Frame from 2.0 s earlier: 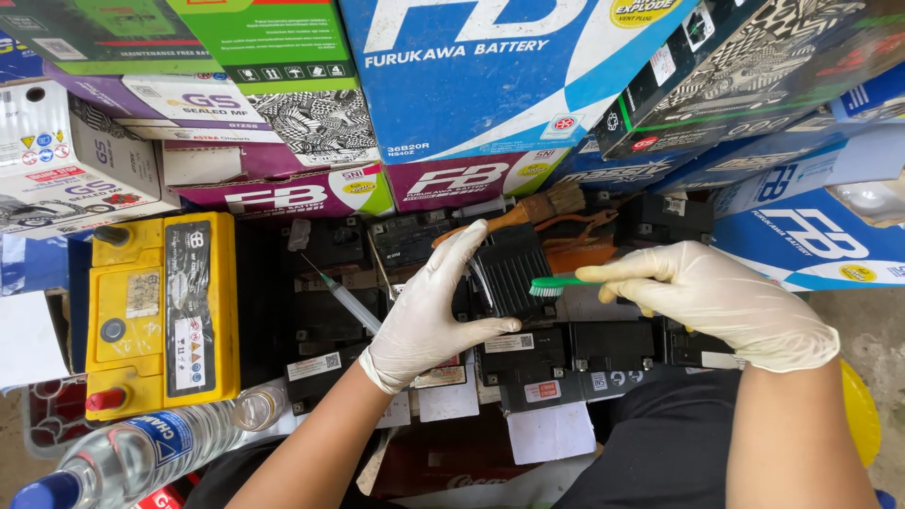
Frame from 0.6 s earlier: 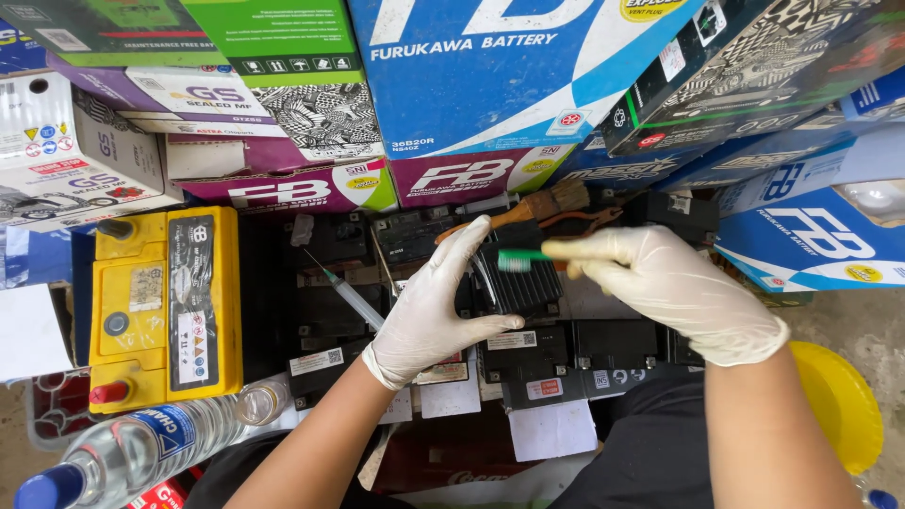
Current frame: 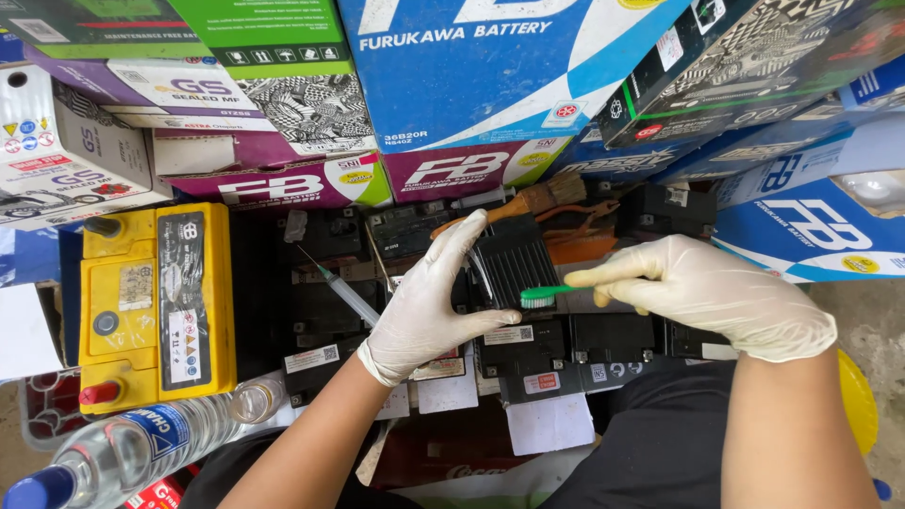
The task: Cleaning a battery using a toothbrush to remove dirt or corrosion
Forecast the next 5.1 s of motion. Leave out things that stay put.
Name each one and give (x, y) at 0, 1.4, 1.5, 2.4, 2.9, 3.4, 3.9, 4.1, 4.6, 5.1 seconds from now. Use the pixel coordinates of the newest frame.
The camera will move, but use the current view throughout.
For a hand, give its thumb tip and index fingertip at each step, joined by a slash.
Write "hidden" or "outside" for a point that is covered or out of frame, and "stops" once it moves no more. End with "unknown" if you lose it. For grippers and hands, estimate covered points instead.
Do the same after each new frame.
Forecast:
green toothbrush: (567, 290) (574, 229) (573, 229) (563, 257) (578, 278) (560, 261) (526, 244) (533, 273) (545, 283) (567, 245)
left hand: (512, 318)/(482, 218) (543, 369)/(540, 317) (544, 361)/(539, 321) (507, 318)/(466, 236) (502, 307)/(475, 226) (503, 304)/(474, 223) stops
right hand: (605, 296)/(565, 280) (599, 240)/(568, 214) (595, 241)/(565, 216) (604, 265)/(564, 247) (619, 285)/(579, 270) (601, 270)/(561, 255) (559, 259)/(530, 241) (572, 282)/(531, 265) (585, 287)/(543, 275) (606, 257)/(572, 239)

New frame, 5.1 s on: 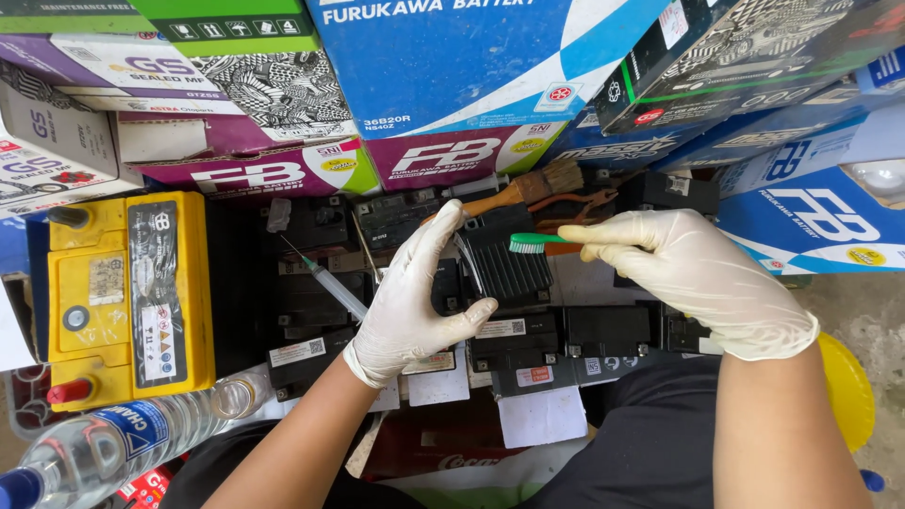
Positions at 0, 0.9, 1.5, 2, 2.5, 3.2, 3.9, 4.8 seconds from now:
green toothbrush: (559, 239) (529, 211) (549, 198) (558, 198) (527, 257) (507, 243) (524, 280) (527, 256)
right hand: (599, 252)/(564, 233) (558, 230)/(531, 203) (582, 216)/(553, 191) (598, 215)/(564, 192) (562, 271)/(531, 251) (542, 260)/(512, 241) (564, 287)/(526, 272) (566, 272)/(527, 250)

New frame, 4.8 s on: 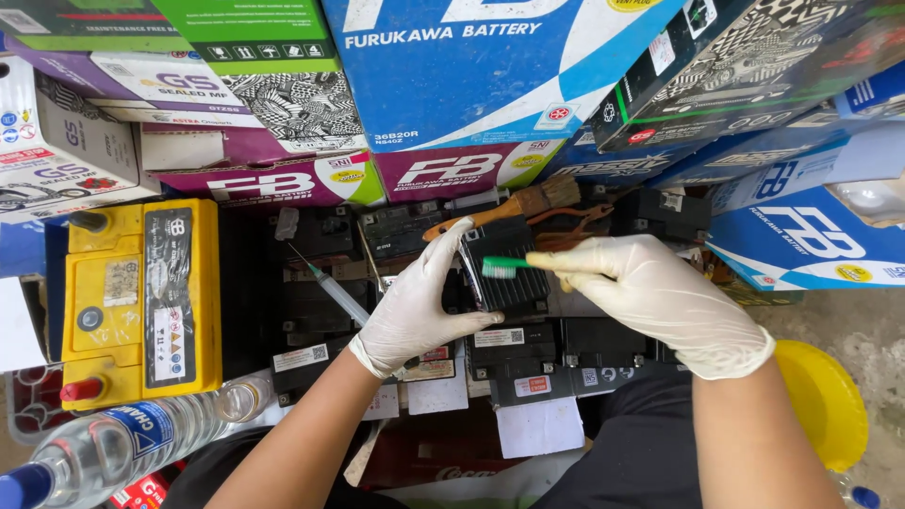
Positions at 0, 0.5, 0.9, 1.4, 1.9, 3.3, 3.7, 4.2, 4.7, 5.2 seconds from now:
green toothbrush: (529, 264) (553, 270) (551, 246) (586, 212) (582, 212) (576, 273) (571, 281) (550, 254) (533, 264) (566, 284)
right hand: (565, 280)/(528, 258) (602, 276)/(550, 269) (579, 259)/(549, 236) (607, 252)/(588, 185) (618, 248)/(590, 198) (623, 283)/(583, 264) (618, 291)/(577, 272) (588, 265)/(559, 245) (578, 276)/(538, 256) (600, 296)/(571, 265)

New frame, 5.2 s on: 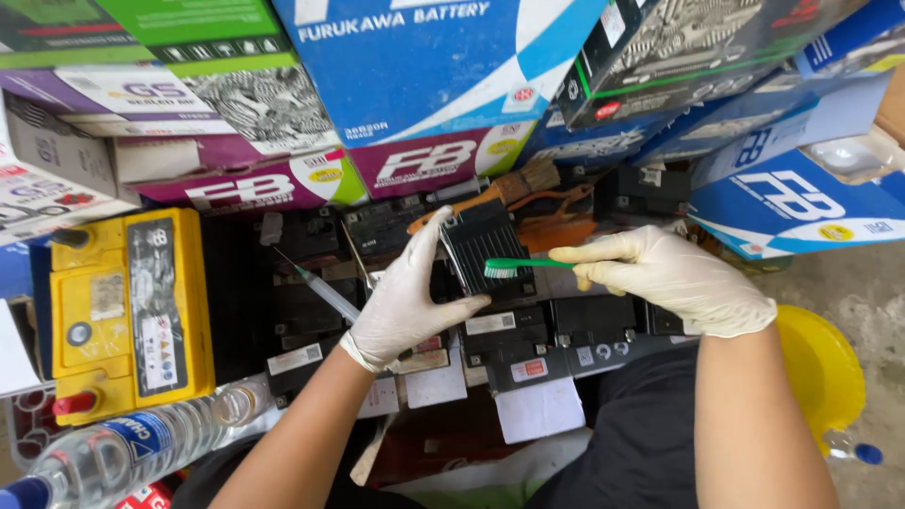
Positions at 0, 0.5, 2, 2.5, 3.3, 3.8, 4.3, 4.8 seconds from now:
green toothbrush: (547, 263) (593, 176) (500, 184) (497, 176) (471, 196) (469, 205) (506, 284) (517, 305)
small black battery with ribbed face: (485, 254) (486, 251) (483, 261) (481, 261) (472, 261) stops
left hand: (484, 304)/(450, 202) (491, 310)/(451, 206) (497, 233)/(478, 235) (475, 230)/(460, 257) (445, 229)/(441, 213) (477, 326)/(441, 197) (472, 329)/(442, 212) (476, 328)/(449, 214)
right hand: (581, 271)/(550, 243) (607, 218)/(596, 185) (503, 230)/(490, 196) (497, 226)/(484, 197) (481, 232)/(479, 201) (503, 229)/(489, 203) (538, 290)/(509, 281) (560, 306)/(521, 305)

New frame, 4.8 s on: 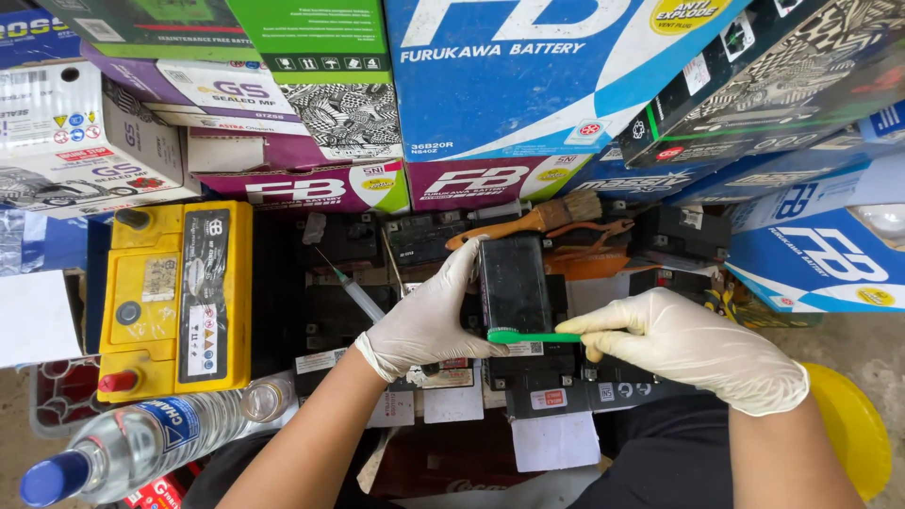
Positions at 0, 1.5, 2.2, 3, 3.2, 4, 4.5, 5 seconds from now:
green toothbrush: (556, 336) (558, 329) (557, 318) (549, 327) (550, 294) (548, 313) (552, 282) (547, 325)
left hand: (518, 356)/(499, 238) (511, 354)/(496, 239) (510, 352)/(490, 236) (510, 355)/(491, 237) (508, 356)/(488, 236) (492, 350)/(492, 237) stops
right hand: (601, 343)/(559, 336) (601, 336)/(557, 324) (602, 320)/(556, 312) (596, 332)/(549, 324) (590, 300)/(549, 293) (595, 317)/(548, 309) (583, 293)/(551, 276) (592, 331)/(545, 319)

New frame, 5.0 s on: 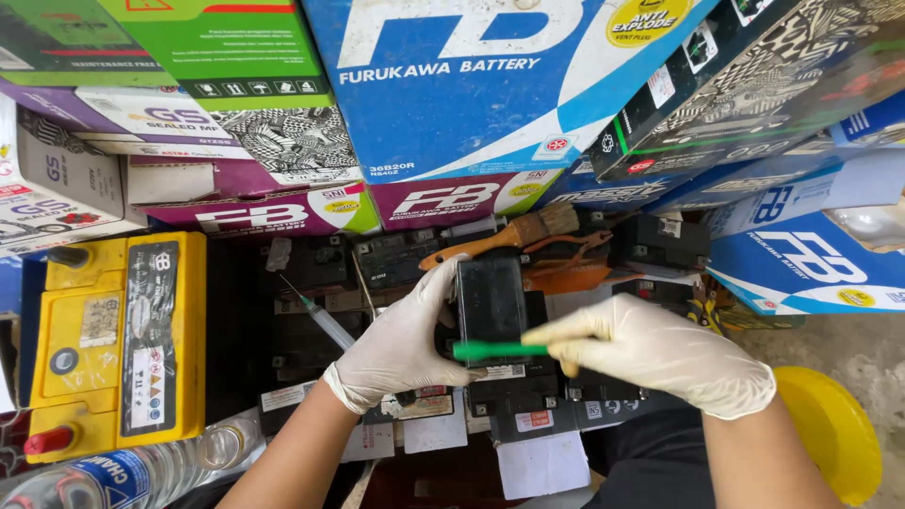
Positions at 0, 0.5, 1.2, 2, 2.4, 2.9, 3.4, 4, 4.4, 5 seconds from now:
green toothbrush: (523, 349) (534, 341) (550, 293) (529, 359) (518, 353) (537, 342) (564, 346) (571, 325) (574, 357) (574, 353)
left hand: (462, 378)/(465, 254) (467, 377)/(463, 255) (472, 376)/(464, 254) (475, 376)/(463, 258) (461, 377)/(460, 257) (481, 379)/(465, 257) (482, 379)/(466, 260) (490, 380)/(475, 264) (474, 379)/(465, 259) (487, 381)/(468, 259)
right hand: (569, 354)/(521, 342) (569, 347)/(534, 332) (585, 305)/(560, 289) (571, 362)/(531, 351) (559, 359)/(519, 347) (571, 342)/(537, 336) (605, 345)/(567, 341) (613, 325)/(571, 325) (615, 356)/(579, 354) (611, 351)/(577, 351)

